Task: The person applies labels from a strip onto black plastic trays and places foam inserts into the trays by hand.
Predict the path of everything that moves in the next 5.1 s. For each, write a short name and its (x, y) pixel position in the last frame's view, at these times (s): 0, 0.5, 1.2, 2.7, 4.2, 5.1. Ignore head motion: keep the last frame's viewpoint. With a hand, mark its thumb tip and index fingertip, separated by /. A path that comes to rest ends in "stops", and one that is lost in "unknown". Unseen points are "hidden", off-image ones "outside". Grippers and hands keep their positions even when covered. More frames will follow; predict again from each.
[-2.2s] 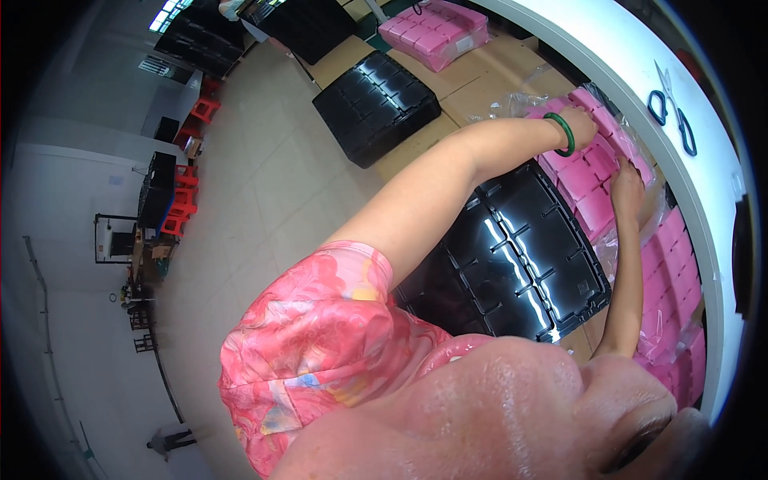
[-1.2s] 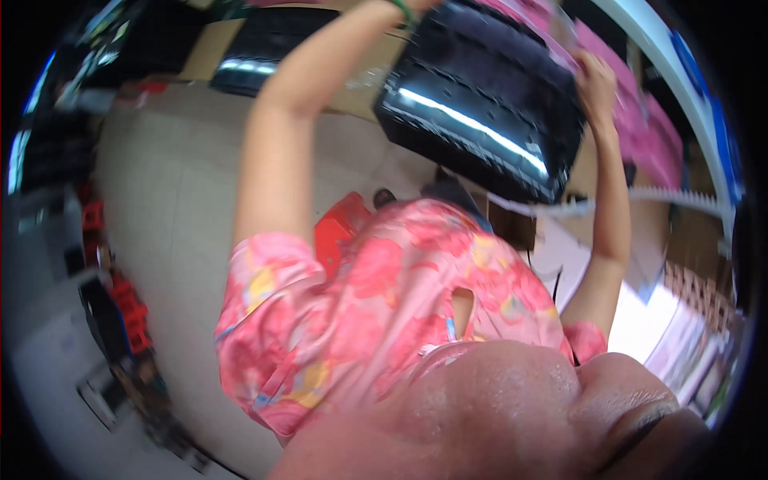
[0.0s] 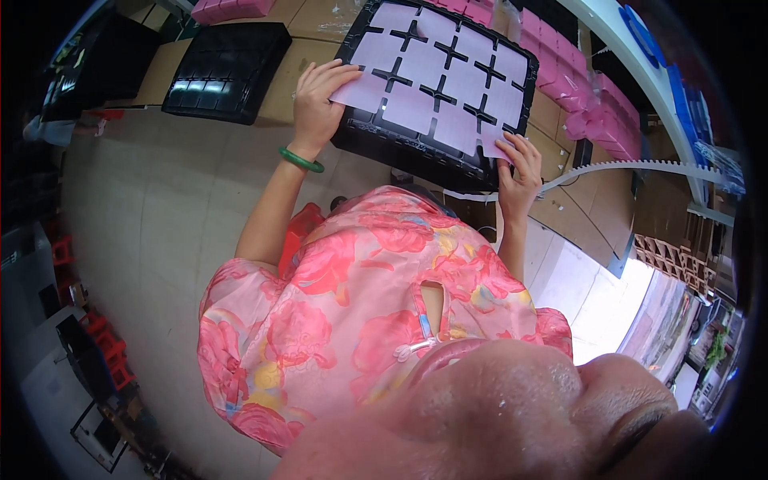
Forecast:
pink foam insert sheet: (434, 74) (437, 78) (433, 81) (430, 98) (427, 99) (423, 67)
black plastic tray: (434, 79) (434, 79) (434, 79) (435, 95) (438, 96) (410, 65)
left hand: (336, 91)/(358, 74) (344, 88)/(363, 71) (372, 6)/outside (356, 103)/(323, 62) (377, 29)/outside (323, 26)/(329, 29)
right hand: (503, 159)/(500, 144) (507, 166)/(501, 141) (516, 59)/(550, 62) (481, 153)/(527, 116) (511, 92)/(556, 74) (530, 145)/(571, 131)

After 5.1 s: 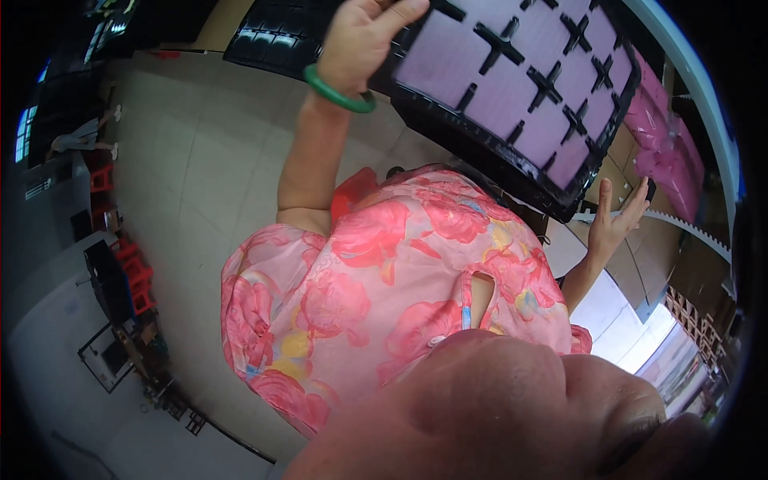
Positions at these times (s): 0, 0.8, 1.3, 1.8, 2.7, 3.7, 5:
black plastic tray: (518, 79) (319, 17) (330, 19) (354, 15) stops
long white label strip: (666, 218) (666, 218) (666, 218) (630, 208) (670, 226) (680, 237) (675, 250)
small white label: hidden hidden hidden hidden (583, 204) (586, 166) (577, 159)
small white label: hidden hidden hidden hidden (601, 201) (602, 212) (598, 217)
small white label: hidden hidden hidden hidden (610, 201) (613, 213) (607, 218)
left hand: (420, 2)/(427, 7) (355, 44)/(357, 36) (364, 48)/(361, 46) (431, 162)/(433, 156) (577, 208)/(578, 213) (571, 215)/(571, 216) (573, 218)/(571, 219)
right hand: (603, 181)/(644, 180) (605, 224)/(639, 228) (580, 264)/(608, 263) (635, 202)/(646, 215) (585, 208)/(576, 196) (592, 164)/(593, 158) (585, 159)/(586, 151)

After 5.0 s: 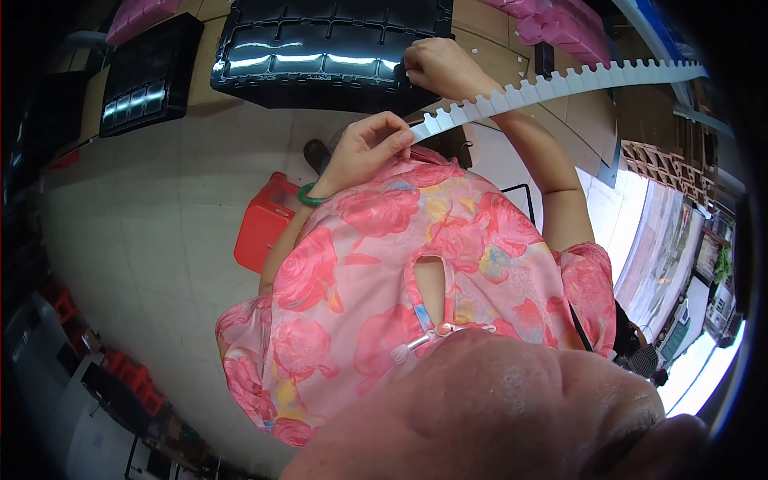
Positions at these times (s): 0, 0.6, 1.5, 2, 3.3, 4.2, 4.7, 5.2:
long white label strip: (546, 89) (552, 92) (488, 70) (522, 114) (568, 77) (596, 103) (602, 108) (590, 95)
small white label: (432, 124) (437, 125) (328, 83) (297, 53) hidden hidden hidden hidden
small white label: (445, 119) (452, 118) (358, 120) (399, 130) (441, 125) (498, 13) (495, 11) outside
small white label: (458, 114) (467, 114) (375, 112) (418, 123) (456, 119) (451, 123) (456, 128) (445, 122)
left hand: (409, 137)/(411, 140) (413, 140)/(416, 141) (329, 135)/(338, 144) (355, 143)/(361, 153) (405, 131)/(408, 143) (396, 134)/(397, 145) (404, 136)/(403, 148) (395, 135)/(396, 145)
right hand: (415, 68)/(415, 59) (427, 69)/(428, 64) (345, 81)/(342, 80) (290, 46)/(292, 39) (448, 110)/(435, 116) (502, 17)/(503, 12) (496, 11)/(494, 9) outside/(491, 3)

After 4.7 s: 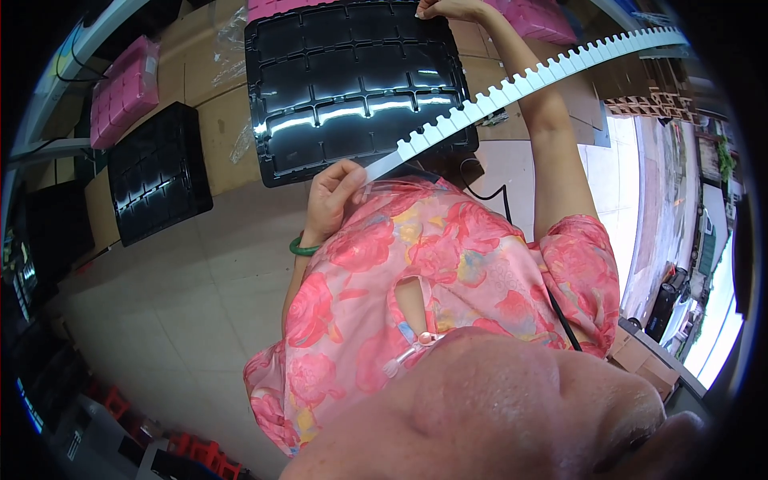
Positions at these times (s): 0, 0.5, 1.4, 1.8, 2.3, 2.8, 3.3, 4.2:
small white label: (420, 16) (404, 7) (409, 19) (405, 18) (417, 15) (421, 18) (407, 16) (405, 19)
right hand: (421, 16)/(419, 14) (406, 7)/(411, 10) (415, 23)/(414, 21) (409, 17)/(408, 16) (426, 7)/(429, 8) (425, 21)/(428, 19) (416, 8)/(417, 7) (413, 12)/(416, 12)

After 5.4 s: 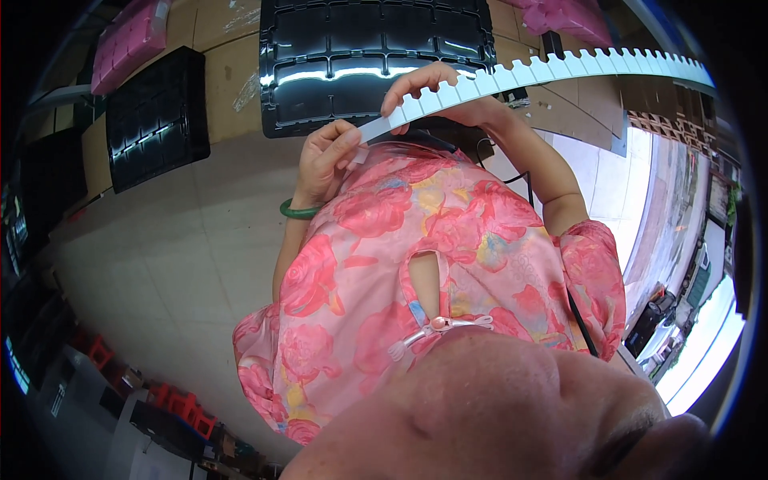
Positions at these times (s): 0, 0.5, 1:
long white label strip: (528, 73) (542, 82) hidden
small white label: (396, 118) outside outside
left hand: (354, 133)/(359, 142) (353, 153)/(356, 161) unknown
right hand: (412, 107)/(390, 110) outside outside

